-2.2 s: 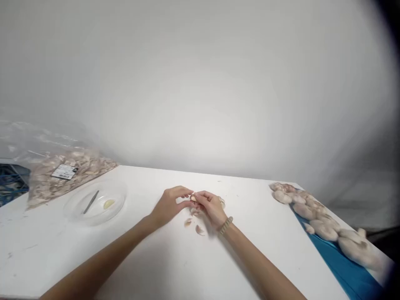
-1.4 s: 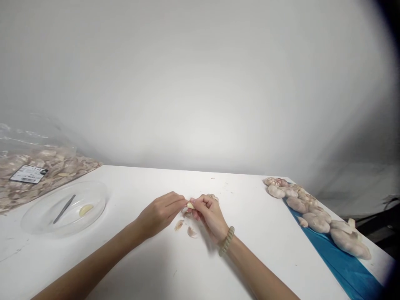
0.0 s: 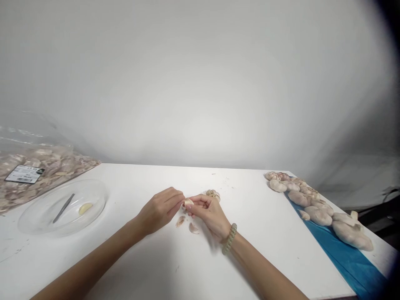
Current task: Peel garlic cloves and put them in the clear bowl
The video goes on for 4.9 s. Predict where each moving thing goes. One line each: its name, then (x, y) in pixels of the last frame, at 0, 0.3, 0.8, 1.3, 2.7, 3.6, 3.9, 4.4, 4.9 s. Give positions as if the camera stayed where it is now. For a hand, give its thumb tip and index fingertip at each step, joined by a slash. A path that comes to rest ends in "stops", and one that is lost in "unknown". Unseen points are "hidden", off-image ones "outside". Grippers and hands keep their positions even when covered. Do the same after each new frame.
right hand: (187, 205)/(186, 204) (186, 211)/(184, 204) (191, 202)/(191, 196) (191, 203)/(190, 197) (189, 202)/(193, 196) (192, 201)/(194, 195) (189, 204)/(188, 198) (189, 205)/(189, 200) (188, 207)/(189, 204)

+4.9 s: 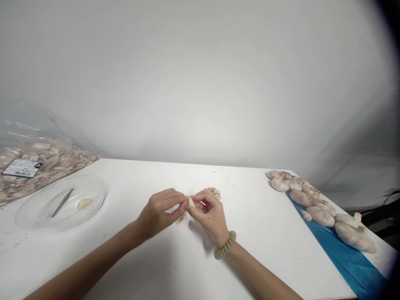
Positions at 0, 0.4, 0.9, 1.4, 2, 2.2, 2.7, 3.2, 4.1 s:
garlic clove: (191, 202) (190, 201) (190, 198) (191, 198) (189, 200) (189, 201) (189, 198) (202, 190) (192, 197)
left hand: (184, 203)/(191, 204) (184, 201)/(188, 205) (182, 199)/(188, 202) (185, 199)/(184, 207) (183, 201)/(181, 210) (184, 199)/(182, 209) (184, 200)/(182, 210) (186, 202)/(184, 212) (183, 201)/(191, 197)
right hand: (188, 205)/(189, 202) (187, 205)/(190, 201) (188, 200)/(189, 198) (190, 201)/(190, 196) (188, 205)/(188, 200) (187, 205)/(188, 201) (189, 201)/(187, 196) (206, 186)/(205, 192) (192, 201)/(191, 194)

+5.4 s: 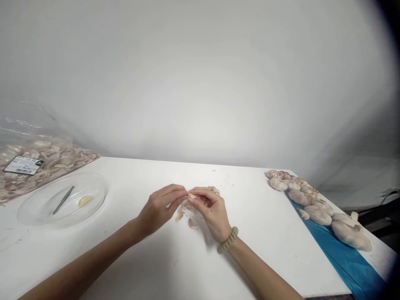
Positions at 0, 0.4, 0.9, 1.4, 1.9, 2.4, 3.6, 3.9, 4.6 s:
garlic clove: (191, 196) (191, 196) (193, 192) (204, 188) (192, 195) (189, 198) (190, 195) stops
left hand: (183, 198)/(190, 196) (183, 198)/(189, 197) (181, 195)/(186, 196) (178, 198)/(184, 204) (184, 196)/(189, 193) (181, 198)/(186, 200) (183, 198)/(189, 193) stops
right hand: (191, 200)/(190, 194) (190, 200)/(190, 195) (196, 192)/(194, 190) (207, 185)/(204, 181) (195, 192)/(195, 194) (192, 194)/(191, 198) (195, 194)/(194, 195) (193, 197)/(195, 195) (192, 198)/(194, 194)

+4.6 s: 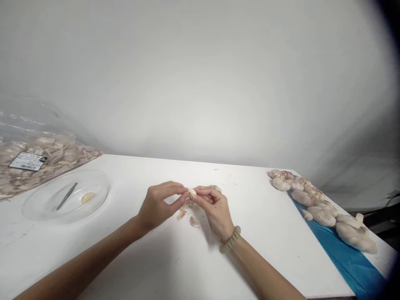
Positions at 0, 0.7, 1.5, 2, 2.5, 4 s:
right hand: (194, 197)/(196, 193) (196, 195)/(194, 192) (198, 192)/(192, 199) (198, 192)/(192, 199) (197, 193)/(192, 199) (201, 188)/(197, 185)

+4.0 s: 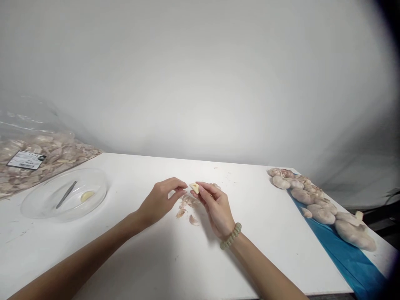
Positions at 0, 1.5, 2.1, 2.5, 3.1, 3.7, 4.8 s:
garlic clove: (195, 187) (188, 194) (189, 193) (190, 191) stops
left hand: (184, 191)/(187, 190) (182, 189)/(185, 194) (182, 189)/(184, 194) (187, 193)/(190, 190) (186, 191)/(192, 194) stops
right hand: (200, 186)/(197, 183) (193, 194)/(189, 192) (193, 194)/(191, 193) (195, 193)/(193, 190) (196, 193)/(193, 190) (195, 194)/(195, 189) (194, 194)/(192, 192)

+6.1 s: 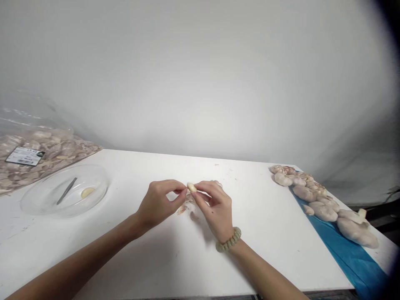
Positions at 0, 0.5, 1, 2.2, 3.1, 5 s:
right hand: (196, 193)/(192, 187) (200, 188)/(196, 182) (201, 186)/(198, 181) (193, 192)/(190, 186) (201, 184)/(198, 183) (298, 186)/(294, 186)

